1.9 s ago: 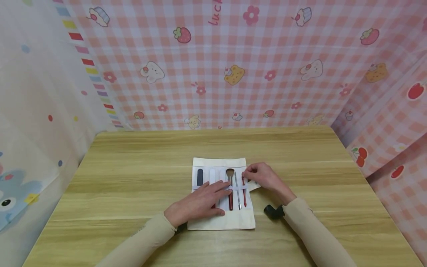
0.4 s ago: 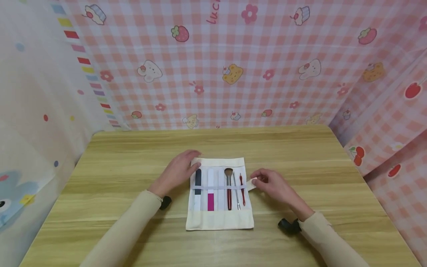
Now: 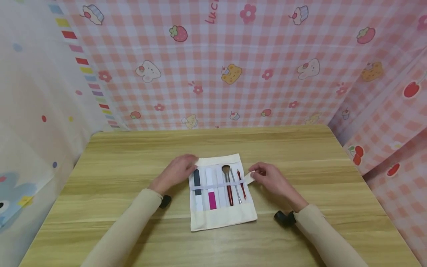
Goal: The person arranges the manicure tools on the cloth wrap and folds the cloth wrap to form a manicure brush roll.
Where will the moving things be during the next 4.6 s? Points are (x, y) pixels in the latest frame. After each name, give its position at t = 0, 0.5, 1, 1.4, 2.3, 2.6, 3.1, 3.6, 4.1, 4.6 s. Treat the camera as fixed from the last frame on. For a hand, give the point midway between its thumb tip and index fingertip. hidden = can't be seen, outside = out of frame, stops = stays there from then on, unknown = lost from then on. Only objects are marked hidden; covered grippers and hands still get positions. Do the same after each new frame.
left hand: (197, 161) (193, 163) (192, 163) (188, 165) (181, 179) (183, 184) (183, 194) (183, 202) (185, 204) (185, 205)
right hand: (248, 171) (254, 177) (252, 201) (253, 197) (254, 174) (251, 167) (247, 159) (241, 154) stops

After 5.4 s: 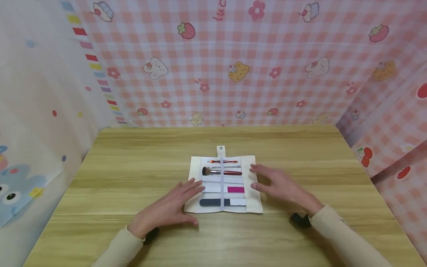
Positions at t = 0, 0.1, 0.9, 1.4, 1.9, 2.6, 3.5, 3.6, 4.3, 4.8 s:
left hand: (202, 203) (202, 204) (198, 200) (196, 196) (194, 188) (194, 176) stops
right hand: (248, 175) (247, 179) (248, 202) (249, 194) (250, 183) (252, 175) (252, 169) stops

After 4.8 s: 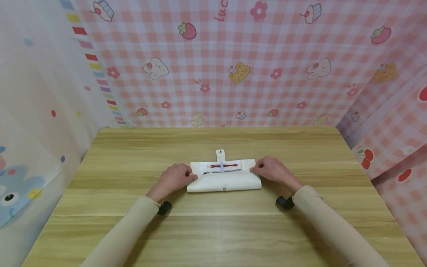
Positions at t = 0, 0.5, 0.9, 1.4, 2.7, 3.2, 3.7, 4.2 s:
left hand: (193, 176) (210, 178) (210, 186) (211, 180) (205, 166) (207, 165) (215, 178) (215, 178)
right hand: (252, 171) (252, 171) (250, 166) (244, 180) (242, 165) (241, 166) (239, 166) (224, 155)

